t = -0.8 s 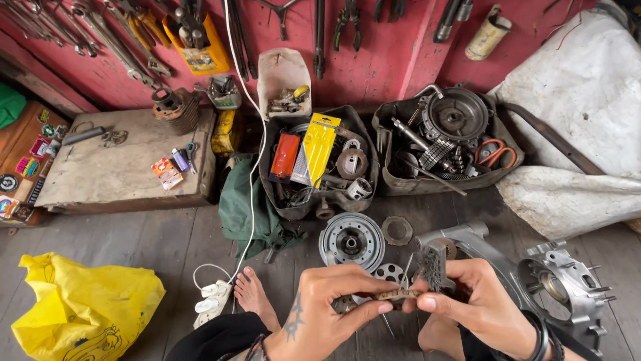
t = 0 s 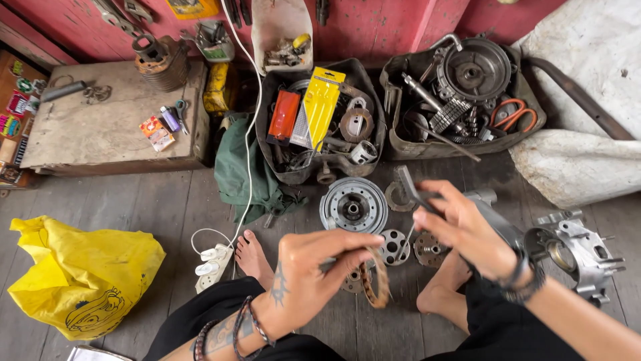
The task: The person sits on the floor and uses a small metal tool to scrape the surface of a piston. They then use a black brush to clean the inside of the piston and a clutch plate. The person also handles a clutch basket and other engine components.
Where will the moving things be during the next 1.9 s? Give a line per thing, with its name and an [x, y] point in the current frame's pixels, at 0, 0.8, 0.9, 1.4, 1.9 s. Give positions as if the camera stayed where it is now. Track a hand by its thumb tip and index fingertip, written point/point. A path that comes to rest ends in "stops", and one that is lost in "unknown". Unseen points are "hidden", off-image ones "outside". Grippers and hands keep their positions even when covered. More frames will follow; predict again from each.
brown clutch plate ring: [375, 277] [356, 276] [365, 270] [383, 272] [384, 258]
left hand: [371, 253]/[379, 241] [357, 252]/[359, 245] [359, 255]/[356, 249] [371, 252]/[366, 253] [355, 263]/[364, 240]
right hand: [417, 219]/[412, 194] [387, 246]/[393, 245] [387, 244]/[396, 242] [426, 232]/[395, 233] [410, 260]/[400, 256]

